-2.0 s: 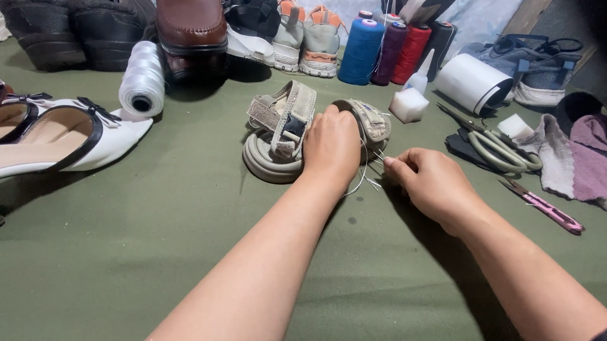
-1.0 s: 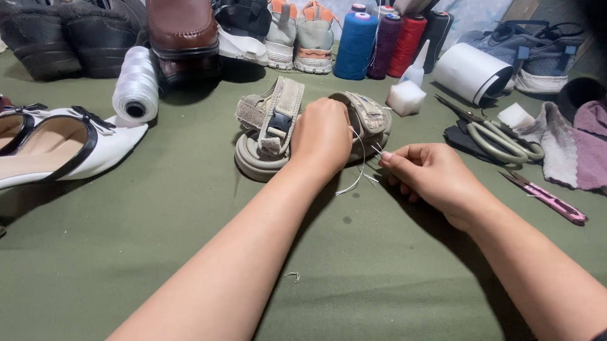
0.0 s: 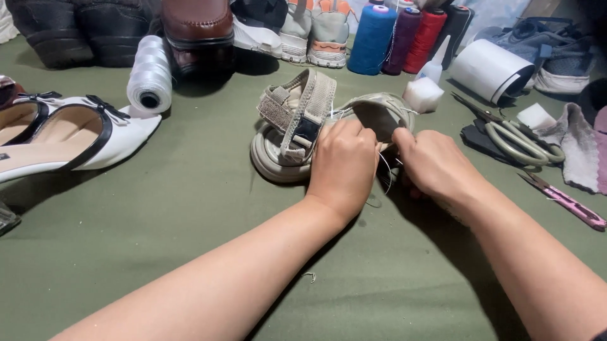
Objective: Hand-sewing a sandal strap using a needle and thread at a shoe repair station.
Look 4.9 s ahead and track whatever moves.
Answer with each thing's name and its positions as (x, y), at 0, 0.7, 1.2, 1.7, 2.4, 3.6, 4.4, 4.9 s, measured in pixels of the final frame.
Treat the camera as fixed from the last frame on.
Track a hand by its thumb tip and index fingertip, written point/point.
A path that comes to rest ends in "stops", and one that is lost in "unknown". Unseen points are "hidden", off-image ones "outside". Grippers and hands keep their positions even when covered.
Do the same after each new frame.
wooden-handled sewing awl: (423, 178) (432, 199) (431, 195) (431, 192) (428, 179) (421, 181) (474, 176) (500, 165)
strand of white thread: (387, 169) (383, 163) (385, 165) (385, 161) (381, 163) (365, 162) (371, 142) (372, 145)
left hand: (374, 147)/(368, 149) (377, 134)/(367, 137) (382, 144)/(371, 148) (380, 140)/(371, 144) (386, 143)/(373, 146) (378, 155)/(369, 133) (378, 146)/(373, 126) (375, 138)/(374, 120)
right hand: (395, 137)/(401, 179) (403, 162)/(390, 168) (407, 158)/(396, 177) (406, 156)/(397, 173) (396, 163)/(401, 172) (404, 165)/(400, 166) (456, 165)/(452, 154) (389, 152)/(397, 152)

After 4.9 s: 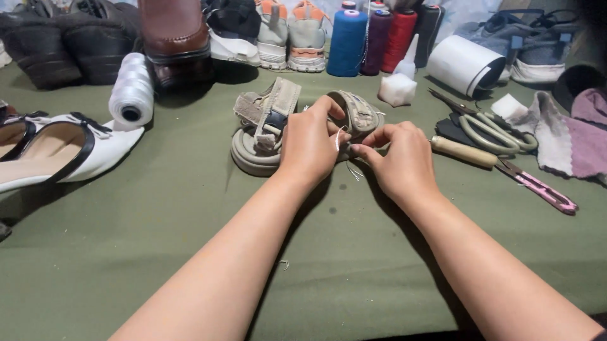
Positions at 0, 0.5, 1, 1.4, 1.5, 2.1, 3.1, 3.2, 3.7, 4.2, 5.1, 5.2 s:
beige strap sandal: (303, 128) (304, 129) (306, 129) (310, 124) (312, 122) stops
wooden-handled sewing awl: (458, 151) (458, 151) (460, 151) (420, 185) (420, 181) (417, 169) (416, 169) (416, 169) (415, 165) (413, 166) (387, 128) (390, 129)
strand of white thread: (341, 144) (344, 147) (348, 149) (366, 142) (369, 143) (377, 146) (372, 147) (372, 147) (373, 145) (373, 145) (370, 169) (371, 171)
left hand: (343, 138)/(341, 120) (343, 136)/(345, 125) (345, 134)/(348, 129) (349, 121)/(345, 117) (350, 119)/(346, 115) (354, 121)/(350, 121) (351, 119)/(347, 119) (351, 119)/(347, 118) (352, 115)/(347, 117) stops
right hand: (359, 150)/(367, 149) (365, 148)/(374, 151) (440, 153)/(452, 148) (394, 170)/(379, 137) (393, 167)/(377, 133) (396, 160)/(371, 135) (399, 162)/(371, 141) (400, 162)/(372, 140) (397, 162)/(373, 140) (395, 163)/(373, 140) (362, 122)/(372, 130) (365, 120)/(375, 133)

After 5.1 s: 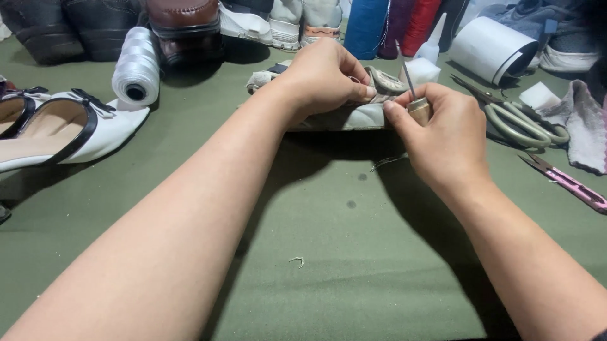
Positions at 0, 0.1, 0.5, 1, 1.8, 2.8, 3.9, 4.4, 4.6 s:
wooden-handled sewing awl: (419, 112) (423, 112) (458, 125) (457, 135) (440, 136) (435, 140) (459, 143) (460, 142) (484, 137)
strand of white thread: (391, 157) (392, 159) (407, 136) (409, 138) (408, 141) (407, 140) (412, 136) stops
right hand: (387, 106)/(397, 115) (390, 104)/(400, 118) (439, 100)/(433, 123) (425, 129)/(430, 137) (406, 114)/(418, 142) (413, 120)/(420, 147) (428, 133)/(449, 155) (424, 133)/(443, 156) (440, 122)/(451, 142)

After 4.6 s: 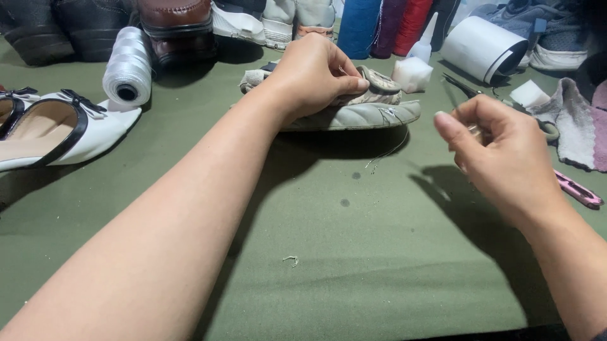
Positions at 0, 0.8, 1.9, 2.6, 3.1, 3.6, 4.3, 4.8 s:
beige strap sandal: (328, 99) (331, 96) (328, 100) (320, 122) (324, 116) (331, 118) stops
wooden-handled sewing awl: (476, 135) (438, 112) (427, 109) (436, 151) (457, 156) (459, 127) (461, 122) (461, 128)
strand of white thread: (407, 134) (404, 131) (395, 152) (393, 162) (397, 155) (410, 146) (409, 151) (413, 151)
left hand: (366, 86)/(360, 88) (367, 80)/(359, 80) (367, 83)/(360, 85) (367, 124)/(359, 130) (374, 121)/(362, 123) (379, 91)/(359, 98) (382, 96)/(364, 99) (384, 98)/(365, 100)
right hand: (433, 121)/(444, 141) (396, 86)/(413, 100) (386, 103)/(395, 112) (398, 145)/(404, 145) (442, 133)/(423, 115) (432, 121)/(400, 111) (434, 115)/(406, 120) (444, 120)/(407, 124)

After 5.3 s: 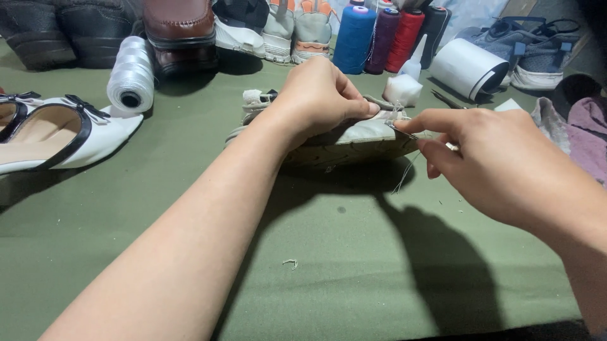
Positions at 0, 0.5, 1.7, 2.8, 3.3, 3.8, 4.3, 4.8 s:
beige strap sandal: (327, 127) (326, 125) (327, 124) (301, 124) (301, 123) (301, 124) (299, 119) (299, 119)
wooden-handled sewing awl: (450, 151) (449, 147) (461, 149) (386, 138) (394, 141) (407, 139) (414, 134) (429, 133)
strand of white thread: (410, 161) (408, 159) (405, 159) (362, 145) (365, 147) (374, 144) (372, 128) (376, 128)
left hand: (379, 111)/(363, 114) (376, 111)/(362, 114) (377, 106)/(362, 109) (345, 116)/(350, 122) (346, 116)/(350, 122) (349, 119)/(350, 125) (352, 108)/(351, 110) (354, 112)/(351, 112)
right hand: (427, 139)/(400, 138) (432, 141)/(400, 133) (418, 130)/(410, 122) (372, 142)/(370, 141) (377, 148)/(374, 146) (380, 143)/(380, 144) (375, 112)/(384, 128) (380, 127)/(384, 128)

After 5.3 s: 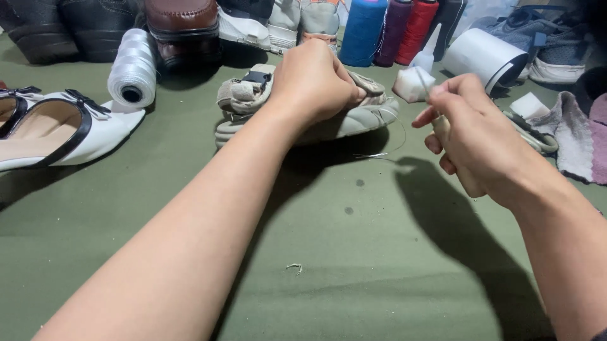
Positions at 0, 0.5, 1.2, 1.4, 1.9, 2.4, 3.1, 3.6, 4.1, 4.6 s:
wooden-handled sewing awl: (450, 142) (443, 134) (448, 133) (444, 133) (434, 141) (432, 145) (439, 149) (430, 151) (435, 147) (457, 140)
left hand: (362, 97)/(354, 93) (359, 86)/(336, 79) (360, 86)/(337, 74) (361, 87)/(336, 78) (362, 88)/(338, 79) (364, 90)/(342, 88) (366, 85)/(343, 77) (383, 92)/(367, 91) (378, 86)/(373, 88) (376, 84)/(373, 84)
right hand: (431, 94)/(431, 106) (411, 109)/(410, 121) (418, 108)/(415, 123) (414, 109)/(412, 123) (409, 115)/(407, 131) (405, 114)/(405, 131) (410, 101)/(408, 118) (405, 101)/(402, 116) (404, 101)/(405, 116) (419, 100)/(423, 120)

